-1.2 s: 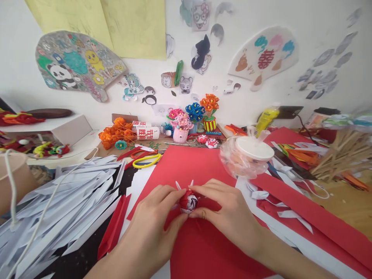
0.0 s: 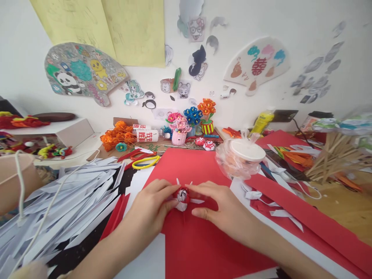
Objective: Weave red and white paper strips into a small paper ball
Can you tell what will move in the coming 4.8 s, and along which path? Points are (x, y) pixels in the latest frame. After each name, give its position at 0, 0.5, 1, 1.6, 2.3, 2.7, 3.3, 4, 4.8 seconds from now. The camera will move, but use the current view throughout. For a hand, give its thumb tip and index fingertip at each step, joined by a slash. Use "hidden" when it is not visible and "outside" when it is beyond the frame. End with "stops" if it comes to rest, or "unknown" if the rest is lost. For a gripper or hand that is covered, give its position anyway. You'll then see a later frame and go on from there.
red and white woven paper ball: (183, 197) (181, 187) (185, 185) (188, 186) (186, 184) (186, 184) (185, 184) (187, 186) (190, 186)
left hand: (174, 196)/(184, 191) (185, 206)/(187, 207) (188, 204)/(190, 207) (189, 204)/(192, 207) (187, 202)/(193, 203) (186, 201)/(193, 196) (189, 204)/(194, 199) (188, 204)/(183, 213) (185, 195)/(185, 200)
right hand: (192, 212)/(184, 188) (194, 206)/(185, 195) (192, 202)/(189, 197) (192, 200)/(192, 200) (197, 199)/(191, 197) (199, 198)/(195, 204) (199, 200)/(195, 206) (194, 201)/(198, 210) (199, 195)/(195, 204)

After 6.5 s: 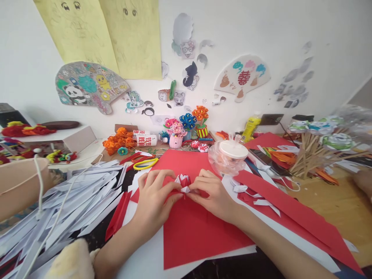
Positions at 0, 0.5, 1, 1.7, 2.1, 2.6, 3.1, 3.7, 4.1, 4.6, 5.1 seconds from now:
red and white woven paper ball: (184, 183) (185, 186) (183, 183) (180, 190) (179, 191) (178, 193) (176, 195) stops
left hand: (179, 189)/(181, 191) (179, 189)/(184, 197) (179, 190)/(183, 192) (180, 185)/(181, 192) (181, 183)/(179, 191) (182, 185)/(180, 195) (181, 185)/(179, 193) (180, 187)/(179, 195) (178, 186)/(178, 194) (179, 194)/(181, 196) (181, 208)/(183, 184)
right hand: (186, 192)/(188, 194) (191, 187)/(191, 195) (188, 193)/(192, 196) (187, 203)/(188, 210) (187, 198)/(189, 205) (188, 202)/(191, 215) (185, 201)/(187, 208) (188, 198)/(192, 210) (187, 197)/(189, 205) (184, 203)/(184, 199) (184, 200)/(189, 202)

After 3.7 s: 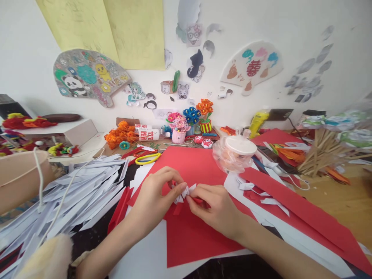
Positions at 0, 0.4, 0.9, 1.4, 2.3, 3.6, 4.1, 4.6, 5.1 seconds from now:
red and white woven paper ball: (181, 193) (180, 190) (180, 194) (181, 193) (184, 198) (186, 198) (186, 200) stops
left hand: (184, 184)/(182, 192) (182, 182)/(181, 191) (183, 191)/(185, 193) (184, 205)/(187, 181) (190, 212)/(194, 200) (182, 205)/(195, 186) (188, 215)/(197, 188) (189, 214)/(194, 192) (192, 216)/(195, 194)
right hand: (192, 195)/(196, 208) (191, 194)/(193, 202) (187, 200)/(188, 196) (188, 197)/(193, 200) (190, 204)/(193, 201) (189, 206)/(191, 187) (190, 207)/(198, 200) (192, 209)/(196, 196) (190, 203)/(195, 196)

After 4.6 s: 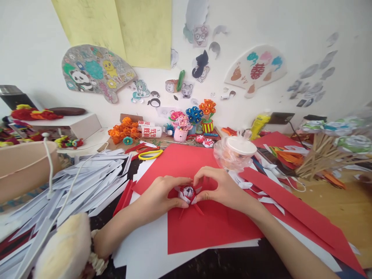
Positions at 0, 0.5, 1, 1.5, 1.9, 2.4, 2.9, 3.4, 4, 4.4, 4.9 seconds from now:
red and white woven paper ball: (187, 195) (188, 196) (189, 196) (188, 194) (188, 194) (187, 194) (188, 193) (188, 195) (184, 185) (185, 183) (182, 180)
left hand: (189, 207)/(195, 187) (192, 209)/(195, 189) (192, 209)/(196, 188) (192, 207)/(194, 189) (193, 206)/(194, 191) (192, 207)/(193, 190) (191, 207)/(195, 183) (194, 214)/(194, 184) (185, 190)/(184, 174) (187, 182)/(180, 188) (182, 173)/(178, 183)
right hand: (192, 202)/(197, 190) (191, 196)/(196, 191) (194, 204)/(197, 188) (193, 207)/(194, 188) (188, 201)/(194, 188) (187, 199)/(195, 187) (195, 203)/(196, 184) (192, 203)/(193, 187) (194, 186)/(193, 187) (197, 186)/(197, 192) (189, 188)/(192, 191)

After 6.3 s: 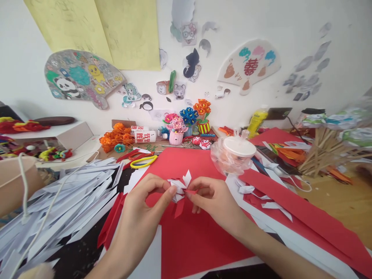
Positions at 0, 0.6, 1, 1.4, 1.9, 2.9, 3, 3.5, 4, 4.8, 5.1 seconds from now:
red and white woven paper ball: (177, 190) (182, 190) (188, 195) (188, 195) (186, 193) (184, 192) (183, 192) (176, 188) (176, 181) (183, 176) (183, 176)
left hand: (175, 186)/(173, 194) (177, 189)/(176, 197) (183, 195)/(181, 205) (184, 197)/(182, 209) (185, 198)/(177, 196) (185, 202)/(186, 185) (183, 200)/(183, 183) (165, 187)/(182, 180) (179, 194)/(180, 199) (178, 187)/(187, 189) (179, 186)/(187, 188)
right hand: (184, 194)/(187, 196) (175, 209)/(184, 173) (182, 212)/(182, 182) (184, 215)/(184, 185) (184, 210)/(182, 183) (189, 218)/(182, 168) (196, 215)/(184, 166) (190, 198)/(187, 196) (182, 199)/(184, 196) (188, 189)/(190, 190) (188, 188)/(189, 190)

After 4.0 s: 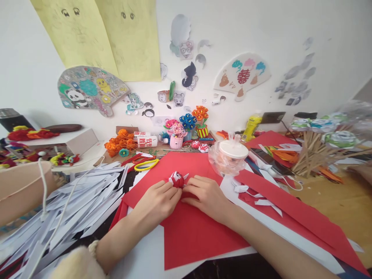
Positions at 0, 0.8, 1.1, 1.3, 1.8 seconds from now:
red and white woven paper ball: (177, 181) (183, 176) stops
left hand: (179, 192)/(181, 197) (179, 186)/(187, 188) (179, 185)/(187, 187) (179, 185)/(187, 187) (181, 188)/(188, 188)
right hand: (182, 197)/(185, 195) (187, 188)/(189, 189) (187, 187)/(189, 189) (190, 186)/(189, 191) (191, 187)/(189, 191)

